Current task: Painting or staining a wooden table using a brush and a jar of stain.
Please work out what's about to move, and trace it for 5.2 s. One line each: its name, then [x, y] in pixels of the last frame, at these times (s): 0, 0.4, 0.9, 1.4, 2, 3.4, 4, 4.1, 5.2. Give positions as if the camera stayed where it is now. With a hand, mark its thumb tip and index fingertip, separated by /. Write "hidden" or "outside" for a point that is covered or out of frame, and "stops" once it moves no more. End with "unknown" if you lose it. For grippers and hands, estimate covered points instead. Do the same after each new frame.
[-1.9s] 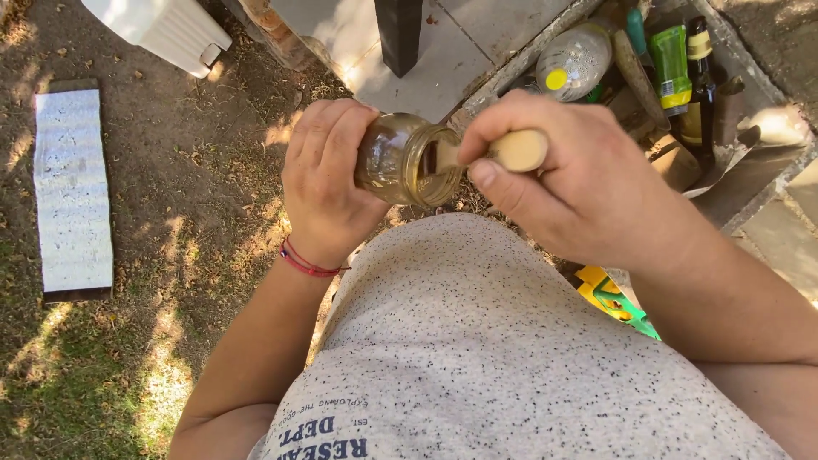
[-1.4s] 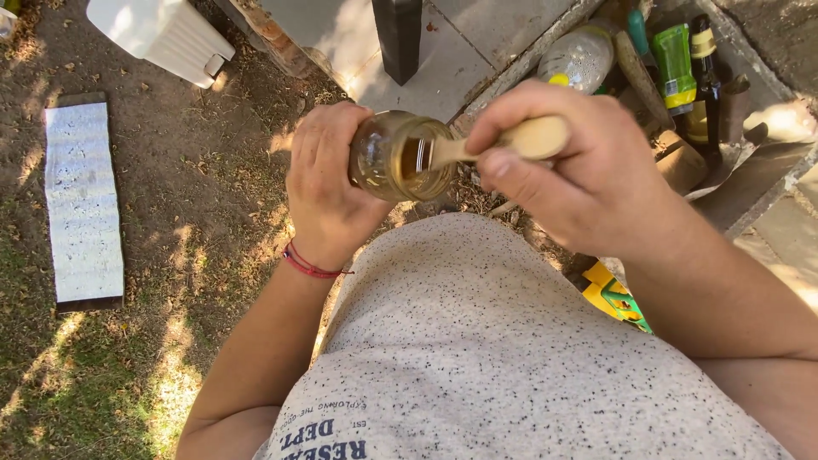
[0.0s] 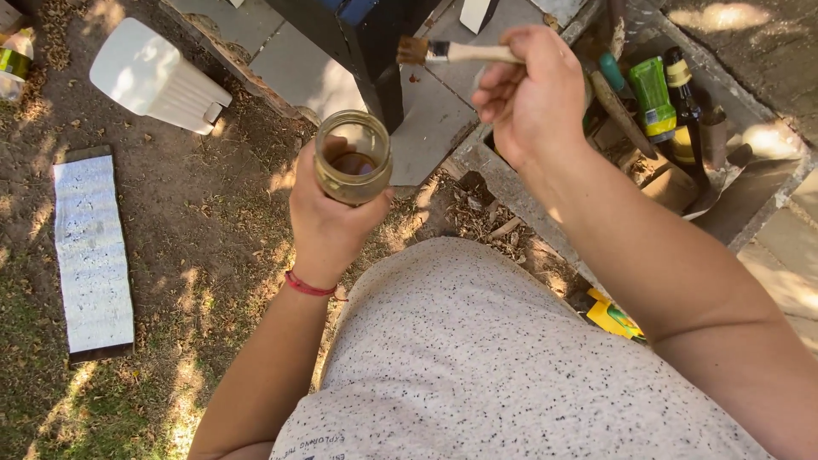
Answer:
glass jar of stain: [353, 158] [333, 179] [299, 213] [276, 233] [263, 246] [251, 258] [256, 259] [257, 257] [294, 249]
wooden-handled paintbrush: [470, 52] [454, 51] [431, 49] [428, 39] [379, 109] [395, 120] [434, 89] [416, 114] outside
left hand: [393, 192]/[348, 143] [375, 206]/[328, 159] [346, 231]/[292, 185] [326, 245]/[272, 208] [315, 254]/[251, 217] [304, 260]/[239, 228] [311, 265]/[251, 230] [313, 264]/[253, 228] [352, 246]/[287, 209]
right hand: [512, 48]/[497, 47] outside [454, 84]/[438, 43] [450, 77]/[433, 43] [410, 143]/[392, 118] [428, 145]/[405, 125] [461, 114]/[429, 88] [446, 126]/[423, 108] outside

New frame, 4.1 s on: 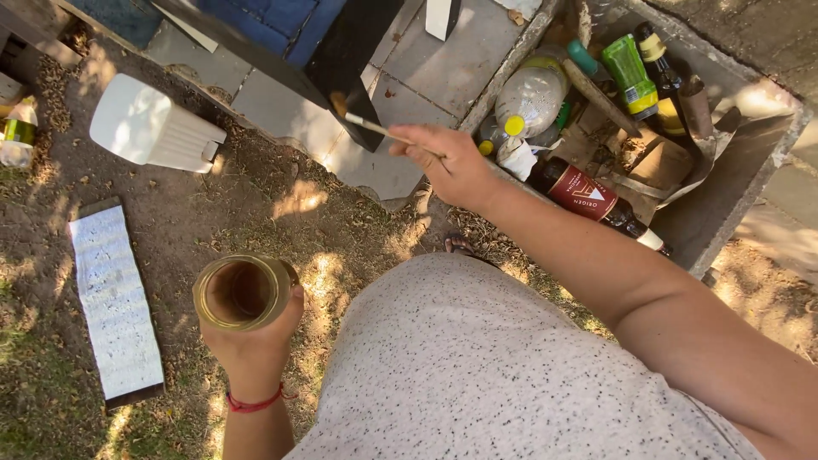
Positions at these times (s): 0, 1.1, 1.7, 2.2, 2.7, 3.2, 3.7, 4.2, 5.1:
glass jar of stain: [244, 291] [276, 280] [330, 251] [345, 244] [340, 241] [344, 231] [338, 237] [314, 269] [257, 322]
wooden-handled paintbrush: [381, 130] outside [417, 93] outside outside [428, 70] outside outside [377, 75]
left hand: [301, 290]/[238, 264] [333, 269]/[265, 242] [383, 240]/[306, 213] [396, 229]/[328, 207] [391, 228]/[317, 204] [391, 217]/[328, 191] [386, 226]/[323, 203] [363, 251]/[299, 231] [310, 306]/[238, 289]
right hand: [413, 137]/[386, 124] outside [458, 94]/[428, 80] outside outside [473, 74]/[453, 68] [484, 14]/outside outside [414, 111]/[394, 85]

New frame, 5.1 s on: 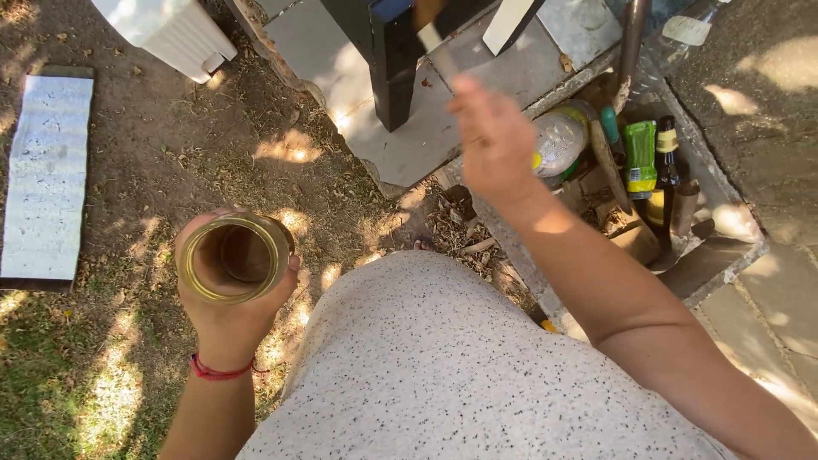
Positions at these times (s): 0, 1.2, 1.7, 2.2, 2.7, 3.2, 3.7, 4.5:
glass jar of stain: [235, 257] [187, 297] [150, 308] [49, 297] [53, 90] outside outside outside
wooden-handled paintbrush: [444, 61] [467, 161] [374, 224] [258, 217] [214, 134] outside outside outside
left hand: [294, 260]/[228, 216] [248, 297]/[180, 259] [212, 313]/[140, 271] [116, 309]/[43, 260] [70, 101]/[24, 40] outside outside outside
right hand: [464, 110]/[457, 77] [492, 177]/[481, 151] [392, 261]/[389, 217] [268, 271]/[266, 261] [231, 208]/[223, 158] outside outside outside

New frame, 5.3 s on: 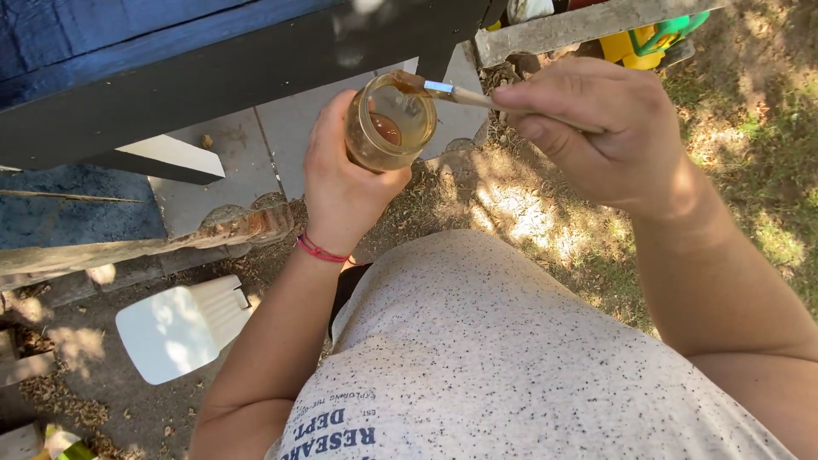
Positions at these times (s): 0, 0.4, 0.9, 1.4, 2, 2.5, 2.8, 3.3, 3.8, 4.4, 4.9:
glass jar of stain: [389, 123] [347, 130] [244, 215] [198, 239] [193, 260] [199, 269] [192, 272] [195, 273] [192, 268] [191, 271] [187, 274]
wooden-handled paintbrush: [483, 101] [482, 83] [541, 63] [302, 133] [477, 81] [526, 68] [557, 59] [482, 74] [414, 88] [498, 93] [534, 66]
left hand: [402, 157]/[368, 98] [372, 164]/[333, 108] [284, 232]/[242, 181] [243, 247]/[180, 200] [247, 271]/[183, 221] [251, 280]/[185, 230] [246, 281]/[182, 233] [247, 282]/[184, 233] [245, 281]/[179, 230] stops
right hand: [519, 128]/[504, 98] [518, 113]/[504, 83] [539, 68]/[531, 48] [347, 171]/[331, 146] [493, 105]/[489, 76] [582, 56]/[559, 63] [546, 53]/[530, 58] [584, 44]/[563, 52] [448, 104]/[433, 85] [505, 99]/[496, 67] [538, 76]/[529, 66]

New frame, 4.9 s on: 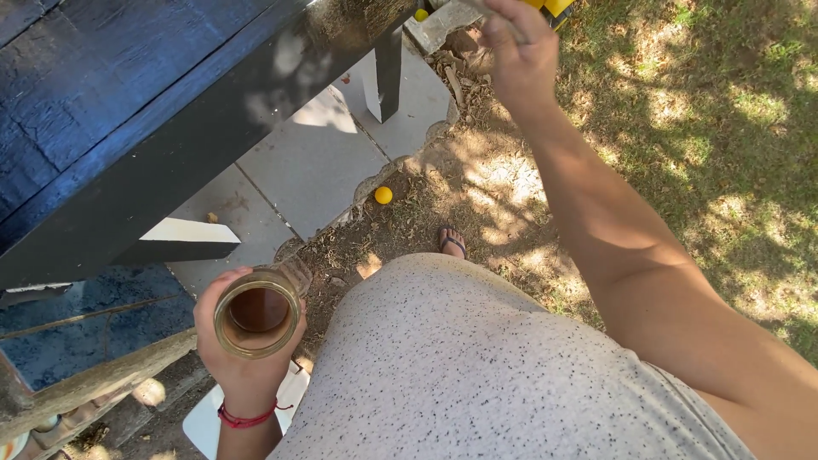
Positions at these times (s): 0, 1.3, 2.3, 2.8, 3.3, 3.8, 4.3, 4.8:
glass jar of stain: [258, 313] [254, 323] [243, 351] [223, 373] [191, 396] [200, 396] [202, 391] [192, 400]
wooden-handled paintbrush: [486, 10] [361, 121] [313, 122] [332, 73] [330, 66] [277, 135] [343, 84] [366, 91]
left hand: [305, 308]/[237, 278] [302, 316]/[229, 289] [292, 337]/[216, 315] [272, 358]/[201, 338] [240, 380]/[168, 364] [245, 378]/[180, 358] [250, 376]/[183, 353] [246, 384]/[168, 366]
right hand: [493, 16]/[480, 14] [394, 132]/[377, 118] [361, 153]/[340, 145] [360, 105]/[344, 82] [360, 88]/[353, 68] [299, 160]/[284, 136] [358, 102]/[351, 82] [381, 112]/[367, 88]

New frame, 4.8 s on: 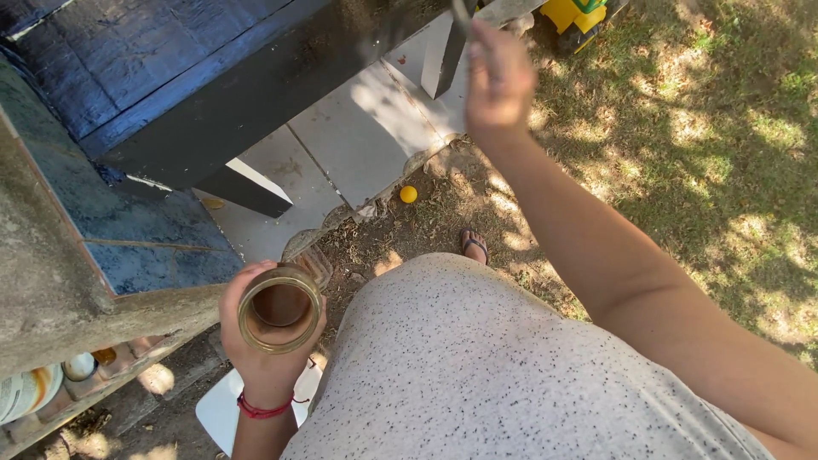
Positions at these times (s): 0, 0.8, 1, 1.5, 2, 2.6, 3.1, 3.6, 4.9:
glass jar of stain: [280, 308] [279, 315] [282, 312] [276, 299] [279, 301] [291, 297] [294, 302] [299, 293] [317, 263]
wooden-handled paintbrush: [465, 26] [531, 10] [449, 43] [423, 50] [494, 17] [431, 62] [440, 44] [356, 122] outside
left hand: [327, 303]/[263, 268] [324, 307]/[258, 277] [327, 305]/[262, 273] [325, 294]/[253, 261] [327, 293]/[256, 264] [336, 288]/[270, 257] [340, 294]/[272, 264] [345, 285]/[278, 253] [361, 259]/[302, 221]
right hand: [476, 47]/[465, 24] [526, 11]/[516, 9] [463, 62]/[446, 39] [440, 57]/[424, 49] [487, 44]/[473, 31] [445, 75]/[427, 67] [456, 51]/[441, 42] [385, 131]/[359, 113] [518, 10]/outside

